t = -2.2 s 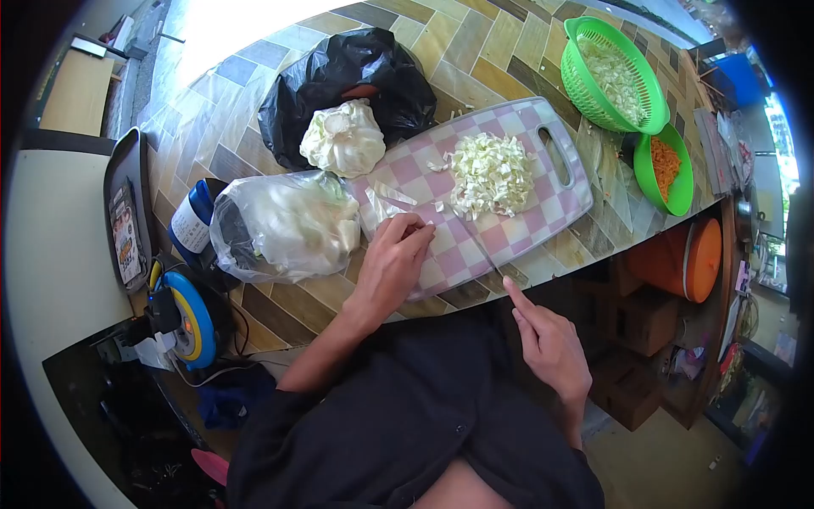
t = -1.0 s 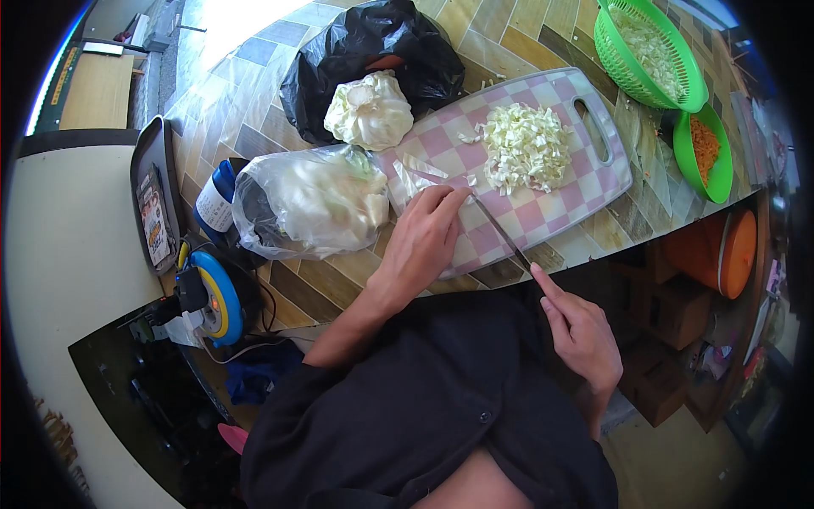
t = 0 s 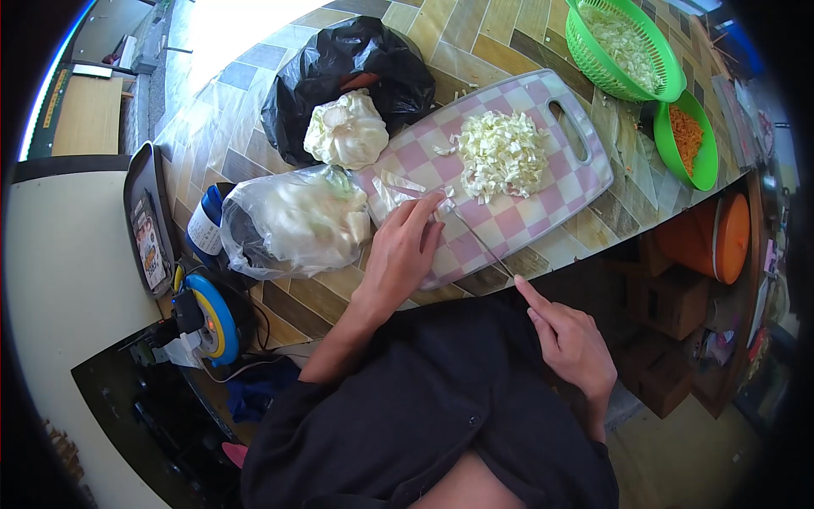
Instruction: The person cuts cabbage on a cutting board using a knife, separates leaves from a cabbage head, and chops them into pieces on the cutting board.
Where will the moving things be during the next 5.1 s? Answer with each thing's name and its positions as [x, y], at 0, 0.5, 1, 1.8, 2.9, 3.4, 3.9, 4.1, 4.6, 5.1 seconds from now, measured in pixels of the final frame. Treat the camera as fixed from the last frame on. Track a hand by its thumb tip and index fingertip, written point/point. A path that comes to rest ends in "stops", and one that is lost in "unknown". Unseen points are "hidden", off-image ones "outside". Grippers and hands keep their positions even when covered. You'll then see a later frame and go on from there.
kitchen knife: [491, 252] [489, 246] [492, 251] [490, 244] [488, 252] [486, 250] [486, 253] [487, 254] [532, 235] [492, 226]
left hand: [436, 226]/[441, 194] [443, 226]/[441, 197] [444, 224]/[439, 197] [447, 224]/[440, 198] [446, 222]/[440, 196] [445, 223]/[442, 191] [446, 222]/[442, 191] [446, 221]/[443, 191] [469, 192]/[471, 171] [408, 177]/[409, 160]
right hand: [533, 314]/[517, 274] [531, 310]/[515, 268] [535, 312]/[520, 272] [534, 309]/[519, 266] [530, 316]/[516, 275] [529, 315]/[516, 273] [528, 317]/[514, 276] [527, 317]/[513, 277] [550, 304]/[549, 260] [519, 288]/[512, 248]

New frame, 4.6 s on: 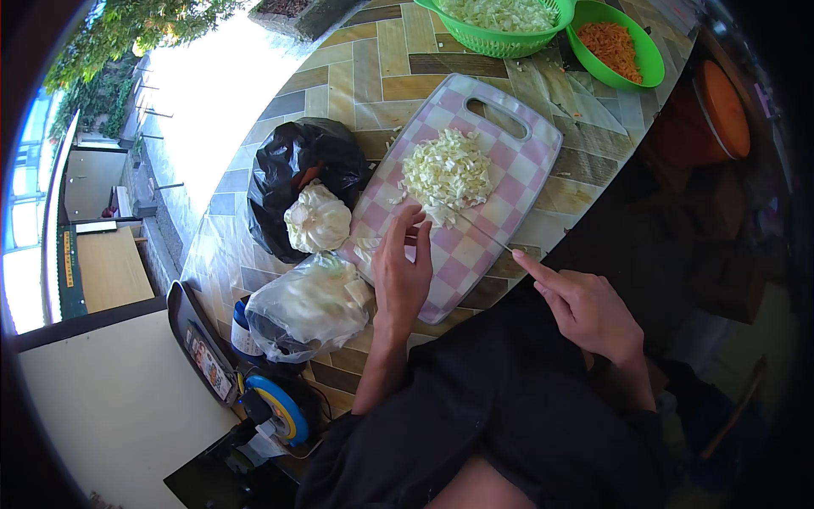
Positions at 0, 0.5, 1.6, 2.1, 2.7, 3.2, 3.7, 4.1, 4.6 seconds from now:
kitchen knife: [491, 237] [457, 245] [441, 238] [442, 246] [444, 245] [453, 250] [452, 255] [456, 251] [456, 246]
cabbage leaf strip: [379, 242] [381, 242] [415, 262] [431, 257] [432, 246] [434, 245] [433, 247] [434, 248] [435, 241]
left hand: [424, 226]/[417, 208] [369, 238]/[364, 224] [414, 264]/[411, 256] [431, 273]/[426, 253] [431, 264]/[425, 252] [428, 265]/[426, 251] [424, 266]/[423, 253] [429, 273]/[426, 257] [428, 265]/[425, 251]
right hand: [541, 289]/[517, 251] [509, 287]/[483, 255] [495, 287]/[469, 248] [497, 291]/[471, 257] [496, 294]/[474, 251] [498, 294]/[493, 269] [497, 301]/[488, 271] [503, 296]/[487, 262] [506, 294]/[489, 255]

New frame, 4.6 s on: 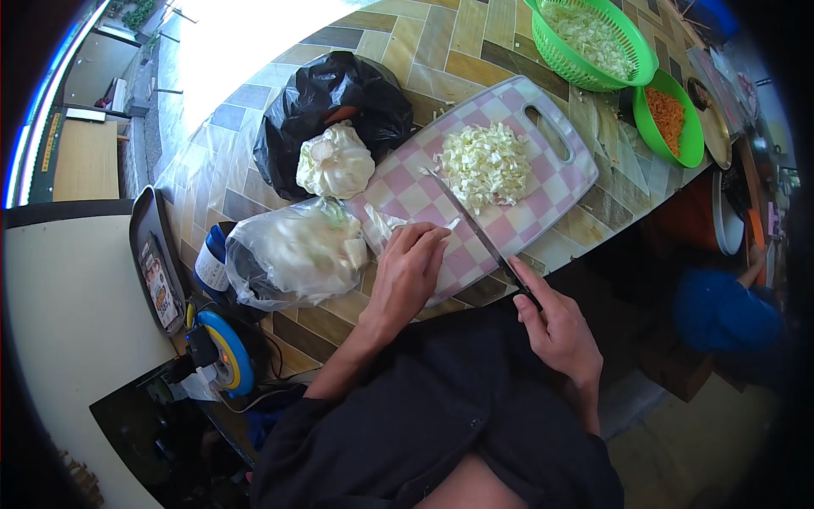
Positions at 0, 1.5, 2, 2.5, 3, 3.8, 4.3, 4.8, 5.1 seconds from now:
kitchen knife: [483, 238] [497, 269] [490, 259] [493, 269] [483, 265] [484, 267] [491, 259] [474, 255] [492, 265]
left hand: [443, 247]/[446, 232] [431, 259]/[443, 234] [434, 255]/[442, 235] [432, 255]/[441, 235] [436, 251]/[441, 234] [440, 248]/[441, 233] [435, 251]/[442, 232] [431, 251]/[439, 235] [438, 247]/[441, 231]
right hand: [518, 300]/[513, 258] [551, 326]/[530, 290] [538, 317]/[519, 278] [542, 327]/[523, 288] [529, 319]/[510, 282] [529, 323]/[508, 283] [533, 320]/[514, 279] [517, 314]/[497, 273] [533, 325]/[515, 284]

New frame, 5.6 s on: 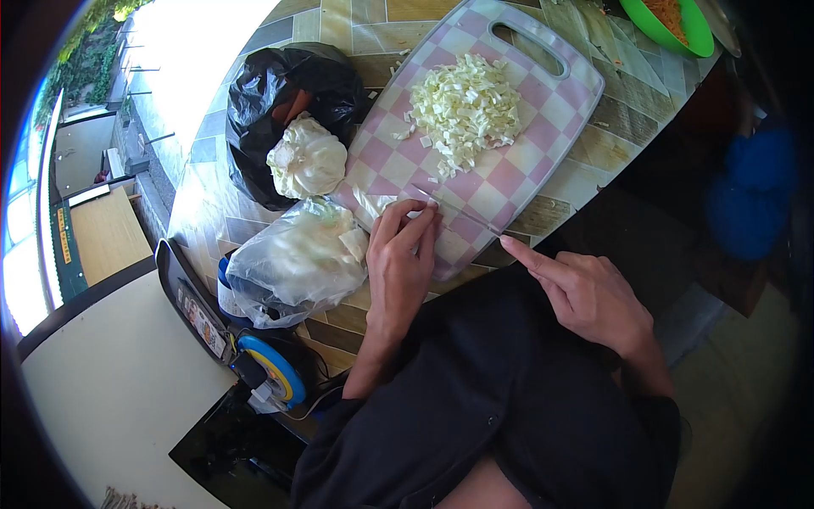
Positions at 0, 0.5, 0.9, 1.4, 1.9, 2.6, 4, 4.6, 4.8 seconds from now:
kitchen knife: [476, 220] [492, 226] [482, 229] [493, 233] [495, 239] [467, 227] [479, 221] [494, 195] [495, 207]
cabbage leaf strip: [365, 201] [365, 201] [365, 201] [365, 201] [365, 201] [365, 201] [359, 200] [419, 200] [440, 200]
left hand: [432, 222]/[431, 208] [431, 219]/[430, 206] [433, 218]/[430, 208] [435, 217]/[431, 207] [432, 217]/[429, 205] [431, 215]/[419, 205] [381, 217]/[357, 197] [415, 233]/[408, 211] [435, 229]/[422, 202]
right hand: [545, 279]/[508, 236] [555, 283]/[521, 237] [552, 292]/[518, 248] [553, 293]/[524, 251] [560, 301]/[527, 259] [531, 288]/[501, 246] [548, 277]/[515, 240] [556, 254]/[524, 210] [566, 269]/[534, 227]

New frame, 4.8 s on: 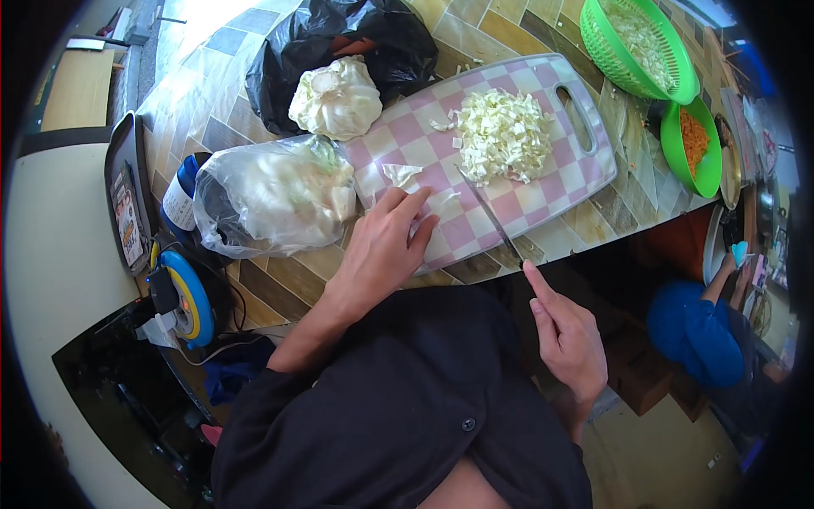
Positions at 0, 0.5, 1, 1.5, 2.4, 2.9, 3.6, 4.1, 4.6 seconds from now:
kitchen knife: [499, 228] [488, 244] [485, 236] [490, 247] [476, 225] [488, 243] [484, 236] [470, 227] [485, 243]
right hand: [535, 304]/[527, 259] [522, 308]/[513, 262] [518, 310]/[509, 266] [521, 318]/[513, 272] [509, 301]/[500, 254] [518, 313]/[511, 267] [516, 307]/[509, 260] [504, 300]/[495, 255] [515, 310]/[507, 264]

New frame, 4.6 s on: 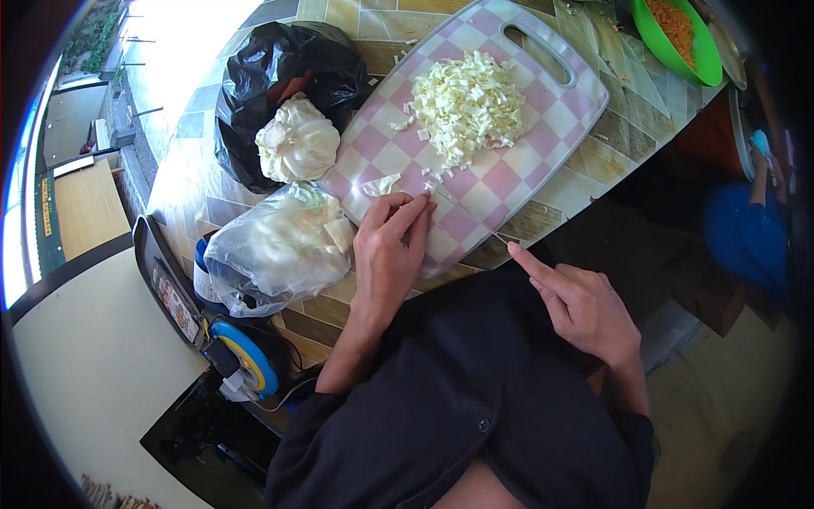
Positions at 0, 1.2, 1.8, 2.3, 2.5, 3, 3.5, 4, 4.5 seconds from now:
kitchen knife: [486, 227] [481, 218] [454, 211] [474, 216] [467, 220] [472, 212] stops
right hand: [541, 286]/[514, 242] [536, 282]/[513, 240] [515, 272]/[485, 230] [536, 284]/[509, 238] [526, 282]/[499, 238] stops

